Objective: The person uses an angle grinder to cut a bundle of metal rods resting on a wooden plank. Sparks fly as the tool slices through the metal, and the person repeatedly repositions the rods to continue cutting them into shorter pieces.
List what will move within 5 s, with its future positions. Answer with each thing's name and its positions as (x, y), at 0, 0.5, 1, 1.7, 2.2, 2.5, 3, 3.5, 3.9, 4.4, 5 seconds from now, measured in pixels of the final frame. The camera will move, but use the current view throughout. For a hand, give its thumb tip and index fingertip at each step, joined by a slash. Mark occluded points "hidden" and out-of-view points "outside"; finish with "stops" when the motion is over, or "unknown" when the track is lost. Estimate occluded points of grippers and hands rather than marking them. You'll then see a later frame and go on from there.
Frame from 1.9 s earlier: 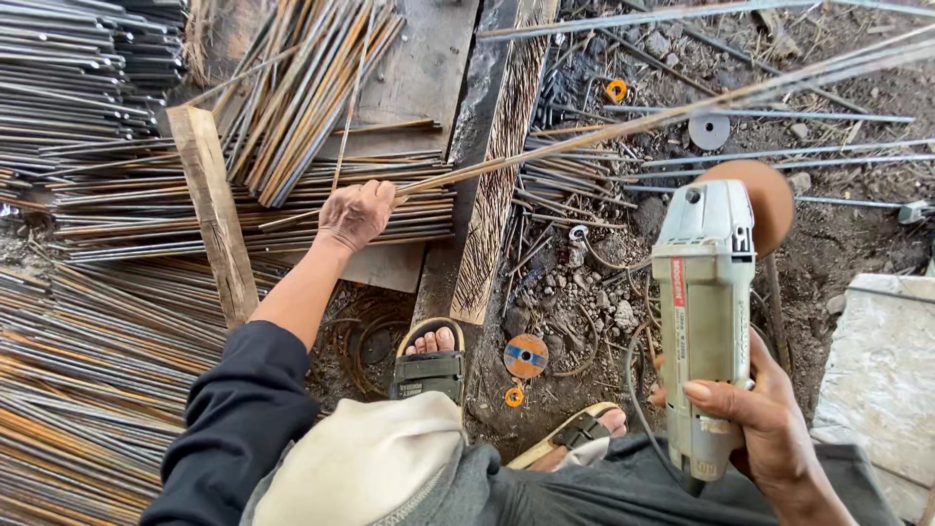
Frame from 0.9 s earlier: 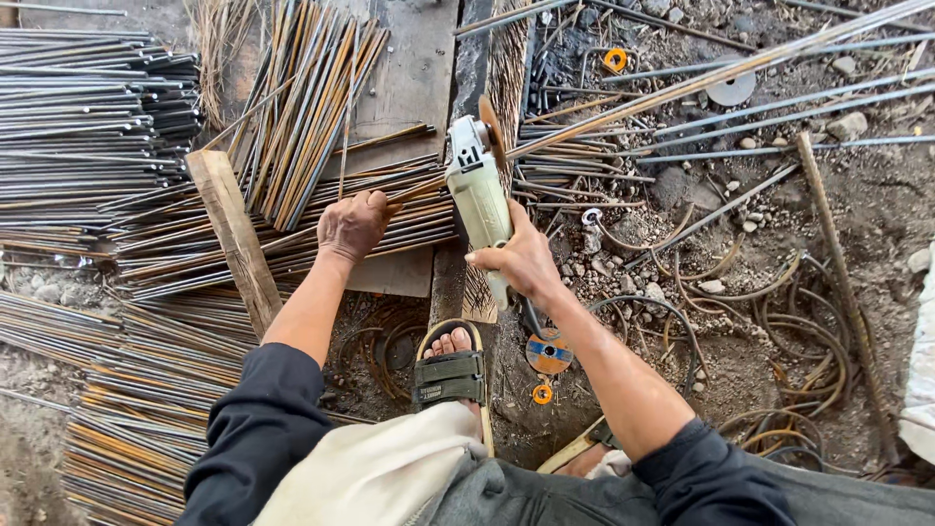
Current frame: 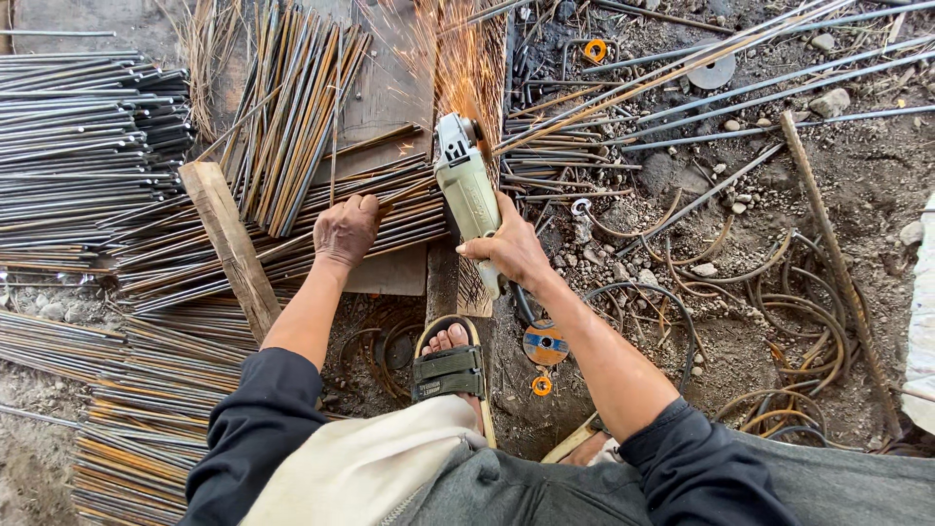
pale green angle grinder: (467, 190) (474, 205) (470, 192) (476, 204) (474, 197) (478, 209) (474, 201) (474, 204) (476, 207) (472, 198) (479, 214)
right hand: (455, 257)/(487, 201) (463, 274)/(494, 215) (461, 261)/(492, 205) (467, 271)/(498, 215) (461, 267)/(493, 209) (468, 276)/(499, 220) (462, 272)/(492, 214) (463, 272)/(494, 214) (461, 275)/(493, 218) (459, 266)/(490, 210) (467, 283)/(499, 227)

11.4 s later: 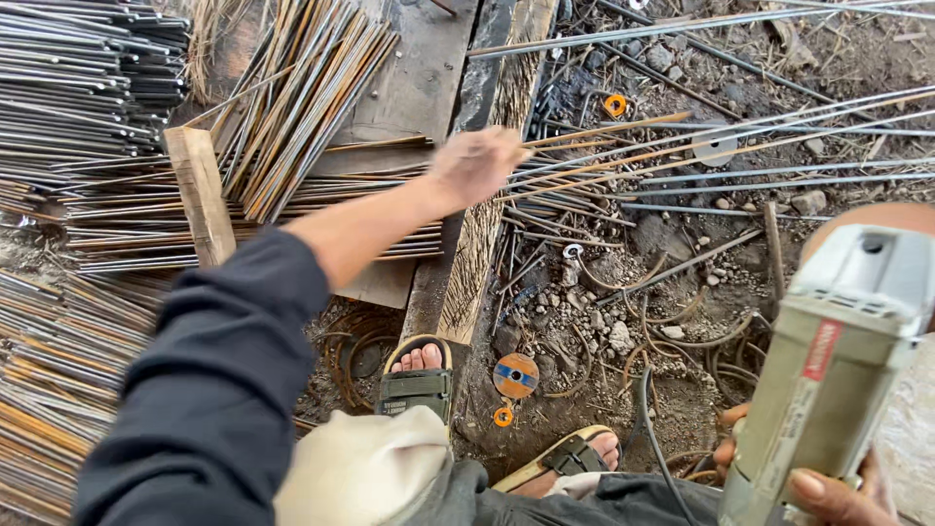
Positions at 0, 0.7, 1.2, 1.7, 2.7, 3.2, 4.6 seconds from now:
pale green angle grinder: (825, 380) (884, 383) (876, 371) (872, 369) (541, 246) (476, 232) (479, 255)
bundle of long metal rods: (701, 146) (699, 144) (699, 141) (732, 142) (610, 196) (630, 192) (650, 193)
single short rusty rod: (584, 134) (568, 148) (571, 145) (574, 148) hidden hidden hidden
left hand: (509, 151)/(493, 158) (591, 183)/(599, 157) (583, 166)/(597, 158) (589, 185)/(590, 190) (375, 228)/(339, 221) stops
right hand: (802, 485)/(750, 413) (842, 411)/(775, 433) (869, 455)/(778, 425) (859, 462)/(780, 407) (515, 317)/(550, 260) (450, 301)/(500, 244) (448, 319)/(491, 265)

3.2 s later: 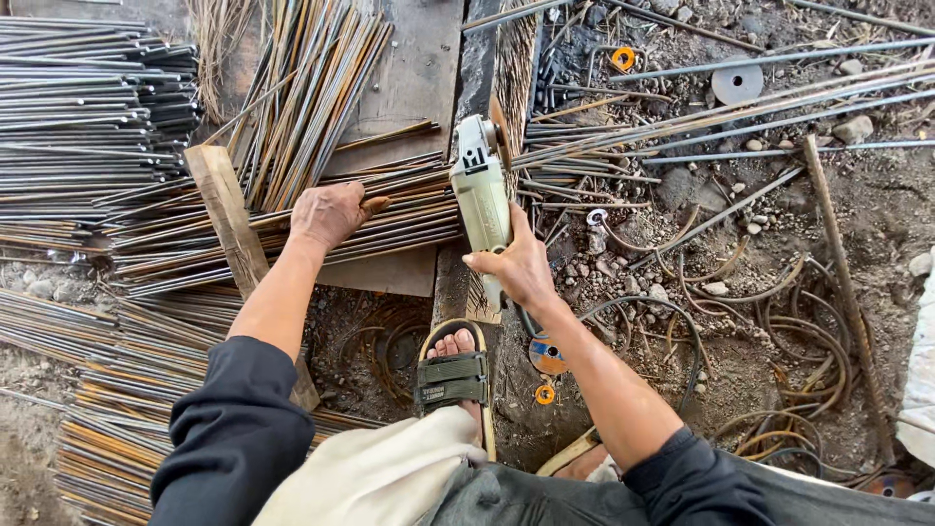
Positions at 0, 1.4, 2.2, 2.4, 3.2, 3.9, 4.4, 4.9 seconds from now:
pale green angle grinder: (482, 197) (488, 221) (484, 201) (489, 206) (484, 205) (488, 213) (486, 205) (490, 217)
bundle of long metal rods: (636, 133) (657, 131) (647, 135) (648, 136) (659, 129) (649, 140) stops
right hand: (464, 268)/(509, 209) (464, 287)/(504, 233) (463, 267)/(500, 212) (464, 271)/(502, 217) (459, 271)/(503, 216) (467, 278)/(503, 226) (463, 274)/(497, 222) (466, 280)/(505, 229)

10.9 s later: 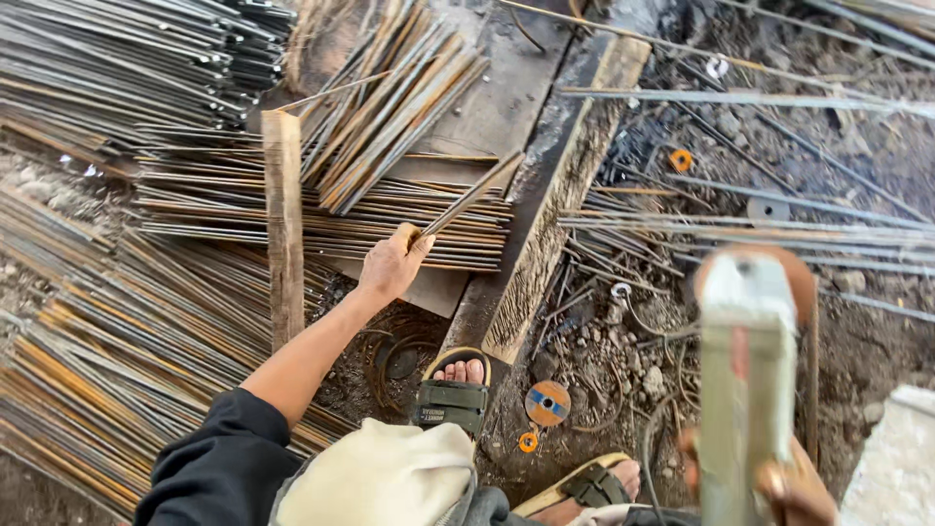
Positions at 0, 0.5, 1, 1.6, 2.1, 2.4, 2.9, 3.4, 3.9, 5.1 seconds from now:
pale green angle grinder: (747, 387) (716, 380) (711, 380) (906, 406) outside outside outside outside outside (571, 257)
bundle of long metal rods: (745, 234) (745, 234) (745, 234) (745, 234) (745, 234) (762, 227) (757, 227) (754, 224) (705, 192) (530, 217)
bunch of short metal rods: (460, 205) (400, 93) (406, 98) hidden hidden hidden hidden hidden hidden hidden
single short rusty rod: hidden hidden hidden (352, 41) (656, 194) (652, 190) (645, 192) (637, 187) (544, 169) hidden
left hand: (431, 245)/(421, 255) (387, 113)/(382, 128) (394, 120)/(388, 120) (456, 8)/(454, 9) (706, 224)/(690, 234) (683, 230)/(676, 223) (675, 228)/(677, 212) (669, 229)/(658, 222) (651, 196)/(612, 186) (473, 212)/(437, 210)
right hand: (754, 474)/(701, 416) (710, 465)/(675, 439) (709, 451)/(677, 426) (889, 512)/(786, 454) outside/(923, 472) outside/(908, 474) outside outside outside (532, 314)/(578, 272)

